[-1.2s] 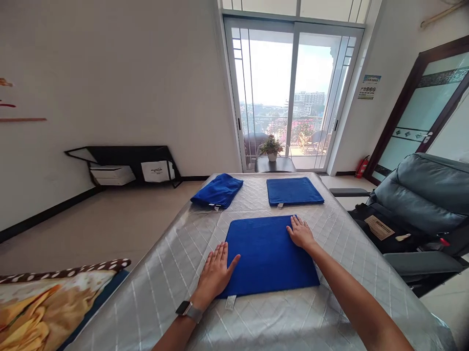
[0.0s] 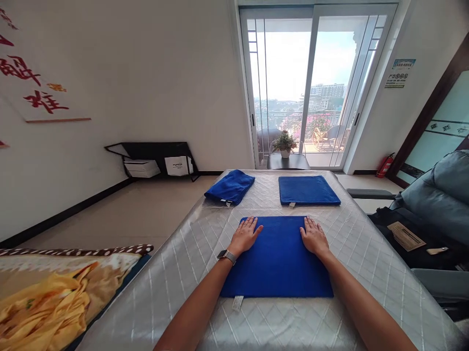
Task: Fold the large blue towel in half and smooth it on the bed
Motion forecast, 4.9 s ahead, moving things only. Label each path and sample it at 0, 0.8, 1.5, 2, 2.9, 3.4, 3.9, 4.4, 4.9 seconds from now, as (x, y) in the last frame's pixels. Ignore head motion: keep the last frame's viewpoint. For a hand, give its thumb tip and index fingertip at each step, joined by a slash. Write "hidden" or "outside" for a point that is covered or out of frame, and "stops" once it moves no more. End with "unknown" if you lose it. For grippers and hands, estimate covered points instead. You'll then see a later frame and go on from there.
left hand: (261, 228)/(259, 219) (254, 229)/(248, 219) (262, 227)/(249, 216) (309, 248)/(303, 233) (253, 234)/(245, 223) (253, 235)/(246, 223) (282, 230)/(274, 218) (293, 229)/(288, 219) (262, 226)/(255, 218)
right hand: (302, 229)/(306, 218) (305, 236)/(309, 225) (304, 243)/(308, 230) (305, 245)/(308, 231) (302, 239)/(308, 227) (300, 227)/(304, 217) stops

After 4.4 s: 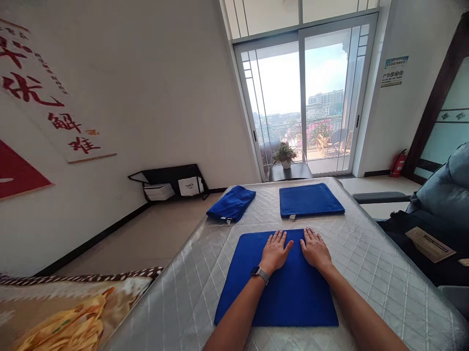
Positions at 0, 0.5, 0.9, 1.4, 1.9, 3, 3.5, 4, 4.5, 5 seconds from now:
left hand: (292, 244)/(287, 233) (259, 243)/(253, 234) (257, 243)/(251, 234) (257, 243)/(250, 234) (260, 242)/(258, 234) (255, 257)/(249, 244) (251, 258)/(245, 245) (250, 258)/(245, 245) (299, 277)/(295, 256) (285, 265)/(280, 249)
right hand: (302, 241)/(305, 229) (301, 241)/(305, 229) (301, 241)/(305, 229) (304, 257)/(308, 242) (304, 259)/(309, 244) (305, 260)/(309, 244) (304, 260)/(309, 244) (305, 274)/(311, 255) stops

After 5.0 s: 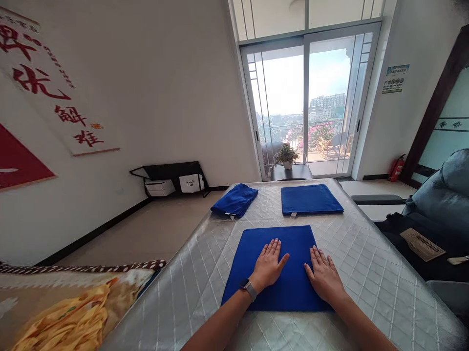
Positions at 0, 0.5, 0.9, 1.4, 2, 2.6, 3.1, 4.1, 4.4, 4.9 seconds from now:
left hand: (287, 258)/(281, 244) (248, 267)/(243, 250) (246, 268)/(243, 250) (248, 267)/(244, 249) (316, 290)/(312, 264) (241, 290)/(238, 267) (243, 292)/(238, 268) (297, 253)/(291, 239) (259, 247)/(252, 237) (251, 247)/(244, 237)

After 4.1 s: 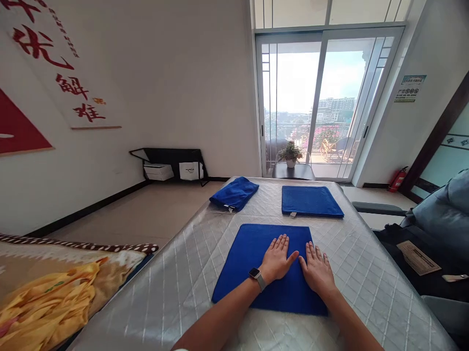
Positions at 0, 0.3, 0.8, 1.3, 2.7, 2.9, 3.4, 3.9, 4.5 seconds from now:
left hand: (296, 254)/(289, 239) (257, 244)/(250, 232) (248, 243)/(241, 231) (248, 243)/(242, 232) (276, 236)/(271, 226) (257, 234)/(252, 225) (252, 233)/(246, 225) (261, 240)/(257, 228) (257, 240)/(250, 229)
right hand: (302, 260)/(308, 245) (301, 259)/(308, 245) (303, 259)/(307, 246) (301, 239)/(305, 228) stops

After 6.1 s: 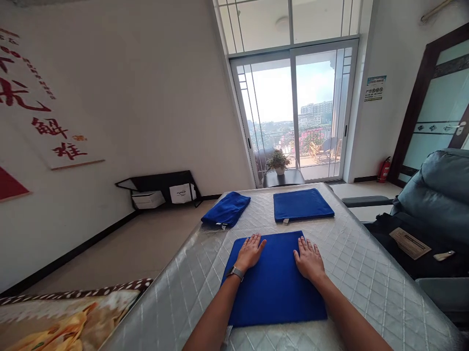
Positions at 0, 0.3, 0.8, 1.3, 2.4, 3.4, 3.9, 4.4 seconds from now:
left hand: (264, 244)/(262, 236) (263, 246)/(260, 235) (292, 259)/(288, 244) (250, 259)/(244, 247) (248, 259)/(241, 247) (300, 271)/(295, 253) (244, 271)/(238, 256) (244, 271)/(237, 256)
right hand: (295, 252)/(300, 239) (295, 251)/(299, 239) (296, 253)/(300, 240) (296, 252)/(300, 239) (296, 262)/(301, 247) stops

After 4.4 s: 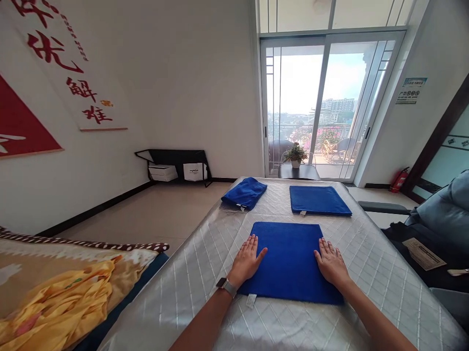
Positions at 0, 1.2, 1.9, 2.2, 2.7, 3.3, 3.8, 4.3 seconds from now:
left hand: (266, 251)/(258, 238) (329, 279)/(322, 255) (267, 265)/(258, 247) (267, 266)/(258, 248) (269, 266)/(261, 247) (327, 288)/(321, 261) (262, 283)/(258, 260) (262, 284)/(255, 260)
right hand: (316, 255)/(320, 242) (321, 270)/(319, 254) (321, 268)/(322, 252) (322, 268)/(323, 254) unknown

